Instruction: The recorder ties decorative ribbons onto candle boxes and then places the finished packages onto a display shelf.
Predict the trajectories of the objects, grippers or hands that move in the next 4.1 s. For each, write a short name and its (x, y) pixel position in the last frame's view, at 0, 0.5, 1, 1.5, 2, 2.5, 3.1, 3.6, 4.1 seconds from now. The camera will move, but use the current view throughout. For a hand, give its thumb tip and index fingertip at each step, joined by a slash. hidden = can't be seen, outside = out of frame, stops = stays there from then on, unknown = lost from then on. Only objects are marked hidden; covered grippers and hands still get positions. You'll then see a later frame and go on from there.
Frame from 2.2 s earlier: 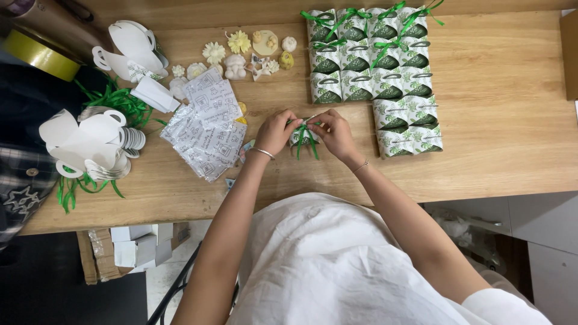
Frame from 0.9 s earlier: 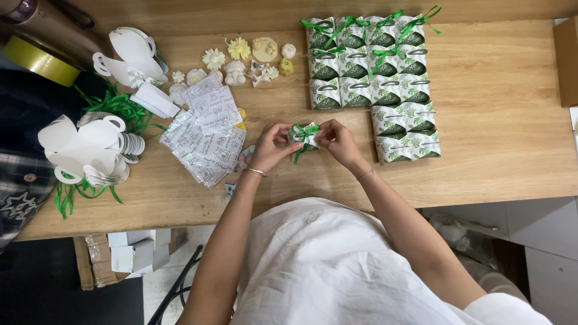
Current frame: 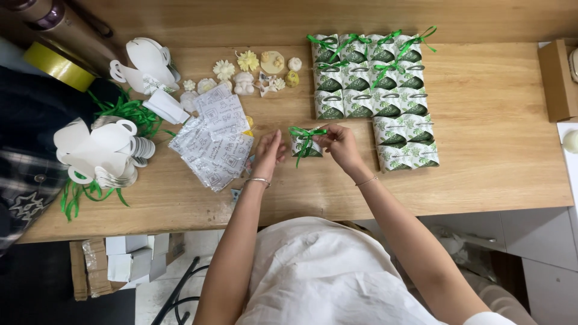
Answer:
green leaf-print candle box: (307, 144) (256, 141) (228, 170) (231, 293) outside outside outside outside outside
left hand: (278, 134)/(279, 133) (255, 160)/(238, 122) (209, 183)/(193, 157) (228, 320)/(194, 304) outside outside outside outside outside
right hand: (315, 138)/(317, 136) (264, 128)/(265, 126) (261, 138)/(248, 130) (252, 276)/(214, 261) outside outside outside outside outside

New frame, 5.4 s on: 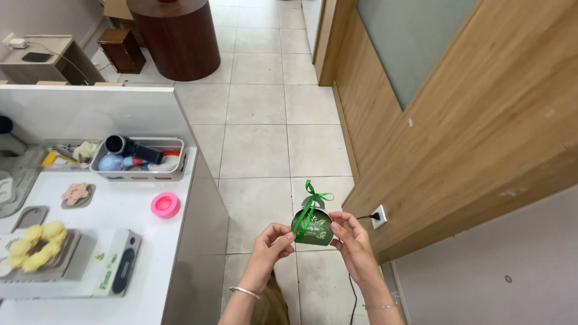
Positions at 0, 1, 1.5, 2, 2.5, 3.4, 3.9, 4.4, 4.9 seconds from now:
green leaf-print candle box: (312, 224) (311, 38) (300, 2) outside outside outside outside outside outside
left hand: (290, 235)/(288, 236) (299, 18)/(297, 21) outside outside outside outside outside outside outside
right hand: (335, 224)/(331, 216) (323, 15)/(320, 20) outside outside outside outside outside outside outside

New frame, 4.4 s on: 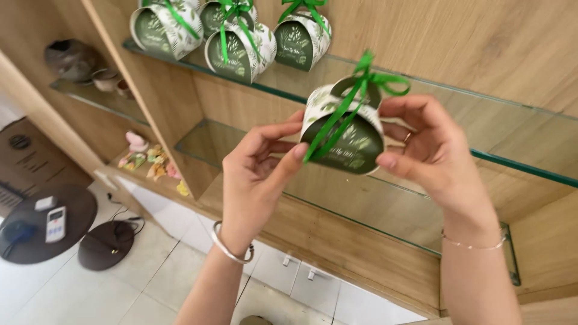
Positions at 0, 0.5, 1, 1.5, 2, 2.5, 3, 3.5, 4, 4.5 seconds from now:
green leaf-print candle box: (343, 131) (348, 96) (352, 96) (350, 93) (347, 95) hidden hidden hidden hidden hidden
left hand: (303, 150)/(298, 127) (291, 103)/(288, 83) (286, 100)/(282, 84) (281, 106)/(278, 86) (311, 222)/(312, 214) outside outside outside outside unknown
right hand: (380, 161)/(386, 106) (354, 105)/(362, 60) (345, 102)/(354, 57) (338, 102)/(350, 54) (384, 230)/(394, 221) outside outside outside outside unknown

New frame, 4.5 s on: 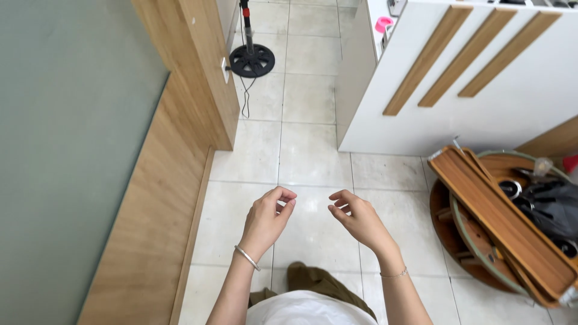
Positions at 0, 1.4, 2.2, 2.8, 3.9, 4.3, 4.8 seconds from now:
left hand: (293, 201)/(292, 199) outside outside outside outside outside outside
right hand: (329, 206)/(332, 200) outside outside outside outside outside outside

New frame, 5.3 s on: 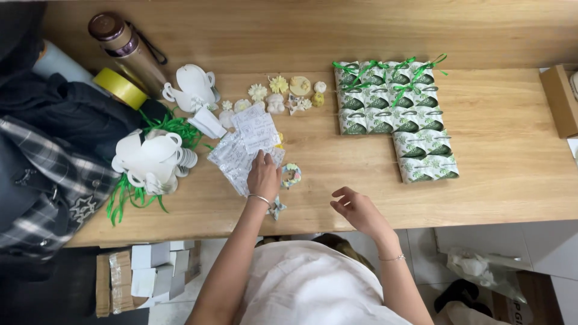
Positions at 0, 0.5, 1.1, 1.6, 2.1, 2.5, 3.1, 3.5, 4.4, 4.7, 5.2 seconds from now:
green leaf-print candle box: (415, 170) (415, 170) (415, 170) (415, 170) (416, 169) (410, 171) (316, 162) (324, 171) (326, 163) (327, 160) (333, 161)
green satin ribbon: hidden hidden hidden hidden hidden hidden hidden hidden (323, 145) (367, 183) (345, 180)
clear printed plastic bag: (262, 166) (262, 166) (255, 156) (274, 140) (265, 165) (263, 170) (235, 158) stops
left hand: (281, 169)/(268, 156) (283, 165)/(263, 160) (263, 158)/(260, 160) (270, 147)/(275, 136) (273, 170)/(277, 153) (308, 163)/(314, 157) (198, 161)/(200, 151) (160, 116)/(155, 111) (316, 157)/(316, 159) (363, 197)/(361, 198) (325, 161)/(324, 159)
right hand: (333, 204)/(335, 196) (337, 188)/(338, 179) (339, 194)/(337, 185) (352, 170)/(352, 159) (436, 169)/(436, 161) (417, 168)/(417, 166) (320, 163)/(316, 161) (328, 170)/(325, 168) (327, 141)/(316, 145) (375, 164)/(363, 164) (347, 172)/(345, 168)

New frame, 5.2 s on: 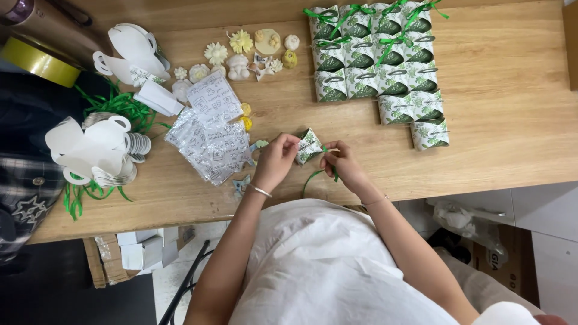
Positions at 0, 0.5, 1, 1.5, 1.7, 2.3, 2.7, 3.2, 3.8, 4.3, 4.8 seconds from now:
green satin ribbon: (323, 162) (315, 154) (312, 150) (315, 151) (316, 149) (320, 137) (320, 143) (309, 143) (314, 144) (311, 151) (307, 144)
left hand: (298, 145)/(297, 143) (304, 148)/(309, 142) (295, 135)/(292, 136) (276, 127)/(282, 127) (285, 126)/(291, 126) (309, 138)/(310, 133) (320, 145)/(318, 138) (314, 144)/(308, 140) (308, 146)/(304, 144) (307, 151)/(308, 151) (267, 131)/(268, 135)
right hand: (326, 153)/(324, 148) (311, 152)/(317, 147) (313, 154)/(321, 147) (332, 162)/(319, 160) (337, 159)/(322, 153) (329, 140)/(321, 144) (320, 145)/(317, 153) (318, 151)/(316, 141) (325, 149)/(330, 129) (320, 154)/(318, 155) (349, 153)/(346, 156)

